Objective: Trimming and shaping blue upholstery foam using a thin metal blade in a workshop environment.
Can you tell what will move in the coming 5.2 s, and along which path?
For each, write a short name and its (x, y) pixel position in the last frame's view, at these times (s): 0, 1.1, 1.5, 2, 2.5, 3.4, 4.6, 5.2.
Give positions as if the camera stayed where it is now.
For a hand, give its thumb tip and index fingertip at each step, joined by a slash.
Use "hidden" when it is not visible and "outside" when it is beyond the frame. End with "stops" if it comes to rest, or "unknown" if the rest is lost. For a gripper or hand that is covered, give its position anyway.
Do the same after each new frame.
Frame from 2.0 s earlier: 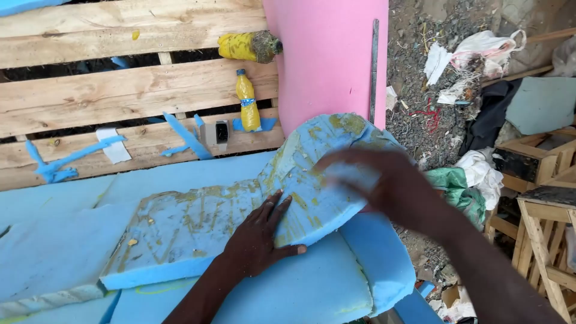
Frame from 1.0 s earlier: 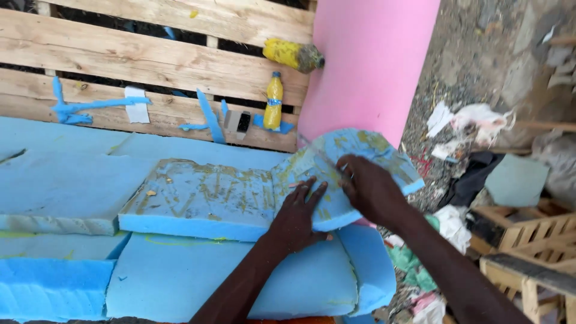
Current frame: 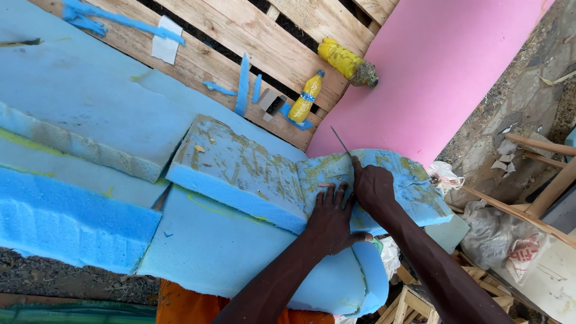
thin metal blade: (343, 146) (362, 195) (366, 210) (362, 212) (367, 239) (376, 283) (338, 215) (340, 146)
glue-stained blue foam slab: (275, 180) (272, 179) (272, 178) (268, 179) (263, 179) (256, 176) (280, 188) (293, 149)
left hand: (372, 239)/(355, 194) (364, 236)/(350, 192) (361, 237)/(348, 192) (356, 235)/(344, 193) (350, 240)/(343, 196) (338, 230)/(335, 193) (279, 233)/(274, 196) (266, 130)/(269, 123)
right hand: (357, 179)/(355, 157) (376, 231)/(370, 210) (381, 245)/(374, 221) (374, 236)/(366, 215) (379, 271)/(373, 246) outside (343, 247)/(349, 215) (374, 171)/(371, 160)

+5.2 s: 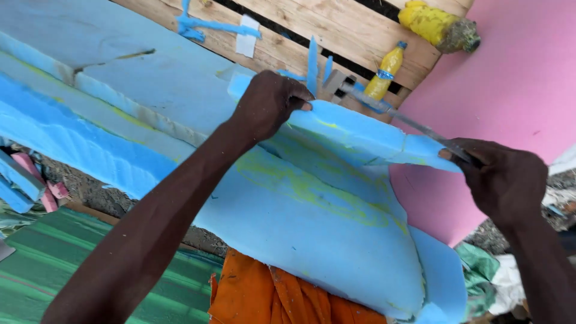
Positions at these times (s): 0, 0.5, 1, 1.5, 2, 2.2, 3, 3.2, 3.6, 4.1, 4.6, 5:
thin metal blade: (409, 123) (380, 149) (360, 189) (390, 172) (375, 136) (371, 139) (392, 151) (403, 161) (274, 70) (244, 81) (237, 102) hidden
glue-stained blue foam slab: (347, 126) (336, 147) (326, 159) (333, 160) (324, 156) (318, 156) (315, 153) (318, 157) (307, 159) (304, 154) (302, 150) (310, 152)
left hand: (313, 104)/(317, 98) (297, 132)/(305, 134) (292, 158)/(295, 159) (365, 194)/(344, 159) (388, 211)/(367, 182) (385, 212)/(367, 181) (386, 211)/(368, 182) (386, 210)/(367, 181) (303, 156)/(289, 131) (274, 141)/(273, 129) (260, 134)/(257, 147) (262, 142)/(251, 157)
right hand: (457, 155)/(455, 141) (424, 188)/(420, 176) (400, 227)/(389, 209) (419, 202)/(417, 191) (388, 179)/(395, 163) (384, 181)/(389, 168) (400, 188)/(404, 178) (399, 183)/(399, 180) (287, 106)/(292, 96) (253, 121)/(255, 107) (251, 150)/(255, 133) (257, 107)/(259, 112)

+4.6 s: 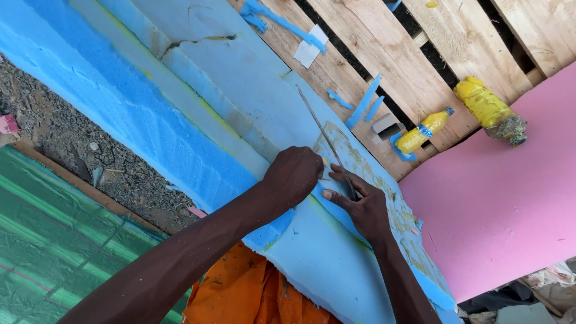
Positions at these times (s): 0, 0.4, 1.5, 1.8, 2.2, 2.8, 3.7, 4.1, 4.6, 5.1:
thin metal blade: (324, 137) hidden hidden hidden (432, 241) (448, 219) (399, 118) (355, 114) (303, 109) (326, 122)
glue-stained blue foam slab: (373, 202) (371, 201) (351, 184) (371, 203) (358, 201) (361, 207) (355, 197) (353, 194) (365, 194) (348, 198)
left hand: (324, 168)/(316, 179) (317, 174)/(305, 186) (345, 166)/(344, 175) (321, 162)/(321, 167) (304, 183)/(314, 176) (304, 180)/(310, 174) (277, 183)/(278, 161) (251, 173)/(256, 159) (249, 166)/(250, 160) (239, 169)/(240, 164)
right hand: (327, 190)/(330, 171) (332, 142)/(327, 145) (357, 177)/(347, 171) (423, 229)/(415, 218) (435, 277)/(426, 269) (440, 259)/(441, 253) (394, 172)/(388, 190) (370, 139)/(364, 162) (317, 139)/(320, 151) (328, 139)/(334, 158)

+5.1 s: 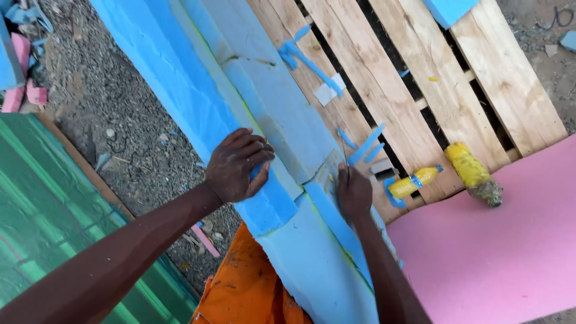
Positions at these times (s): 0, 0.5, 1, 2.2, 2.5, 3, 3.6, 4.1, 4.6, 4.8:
thin metal blade: (344, 148) (341, 134) (348, 126) outside outside outside outside outside outside (203, 12)
left hand: (271, 162)/(271, 160) (267, 166)/(272, 160) (266, 164)/(271, 160) outside outside outside outside outside outside outside
right hand: (343, 162)/(344, 182) (336, 170)/(340, 190) (344, 164)/(343, 161) outside outside outside outside outside/(206, 8) (221, 12)/(227, 37) (243, 38)/(249, 59)

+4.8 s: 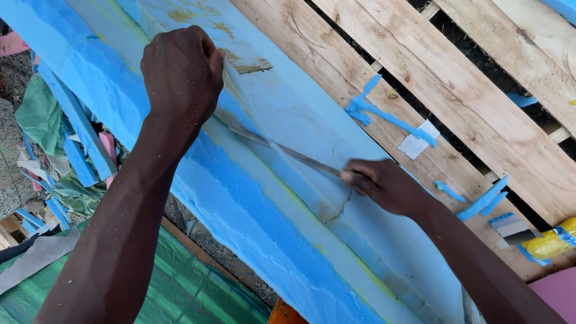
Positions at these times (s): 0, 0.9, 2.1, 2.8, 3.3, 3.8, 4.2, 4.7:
thin metal blade: (288, 152) (300, 155) (346, 194) (374, 222) (384, 231) (401, 254) (395, 252) (410, 269)
short blue foam strip: (239, 99) (322, 34) stops
long blue foam strip: hidden hidden (293, 163) (296, 171) (311, 175) (359, 184) (400, 191) (390, 196)
left hand: (222, 48)/(207, 57) (278, 150)/(275, 151) (273, 133)/(272, 141) (256, 129)/(272, 137) (294, 132)/(296, 137) (361, 139)/(364, 145) (417, 138)/(422, 149) (398, 192)/(433, 182)
right hand: (344, 178)/(350, 190) (322, 162)/(326, 176) (375, 201)/(379, 219) (419, 247)/(427, 263) (427, 257)/(430, 271) (446, 282)/(449, 297) (451, 283)/(448, 291) (460, 295)/(448, 298)

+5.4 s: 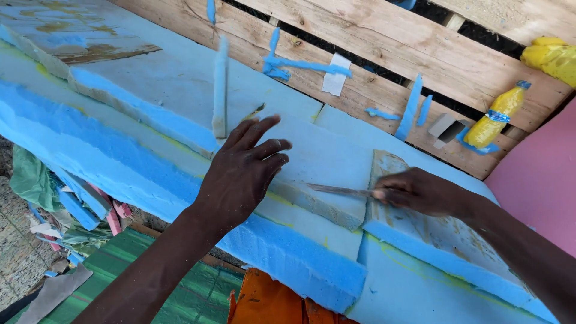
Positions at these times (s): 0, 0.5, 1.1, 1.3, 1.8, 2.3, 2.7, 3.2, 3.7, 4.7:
thin metal blade: (340, 190) (342, 195) (341, 201) (385, 206) (396, 211) (394, 211) (397, 206) (397, 212) (404, 215) (420, 226)
long blue foam strip: (220, 95) (219, 129) (227, 136) (229, 139) (236, 138) (297, 143) (398, 92) stops
left hand: (285, 160)/(284, 164) (275, 173)/(269, 177) (286, 176)/(276, 181) (284, 168)/(282, 172) (286, 165)/(284, 168) (278, 131)/(276, 134) (372, 210)/(371, 206) (372, 211)/(358, 222) (371, 207)/(361, 218) (373, 210)/(365, 220)
right hand: (377, 195)/(388, 208) (385, 197)/(376, 202) (374, 198)/(362, 196) (438, 210)/(438, 220) (451, 216)/(456, 231) (460, 214)/(458, 221) (446, 208)/(445, 216) (434, 213)/(427, 216) (432, 214)/(434, 227) (449, 225)/(435, 224)

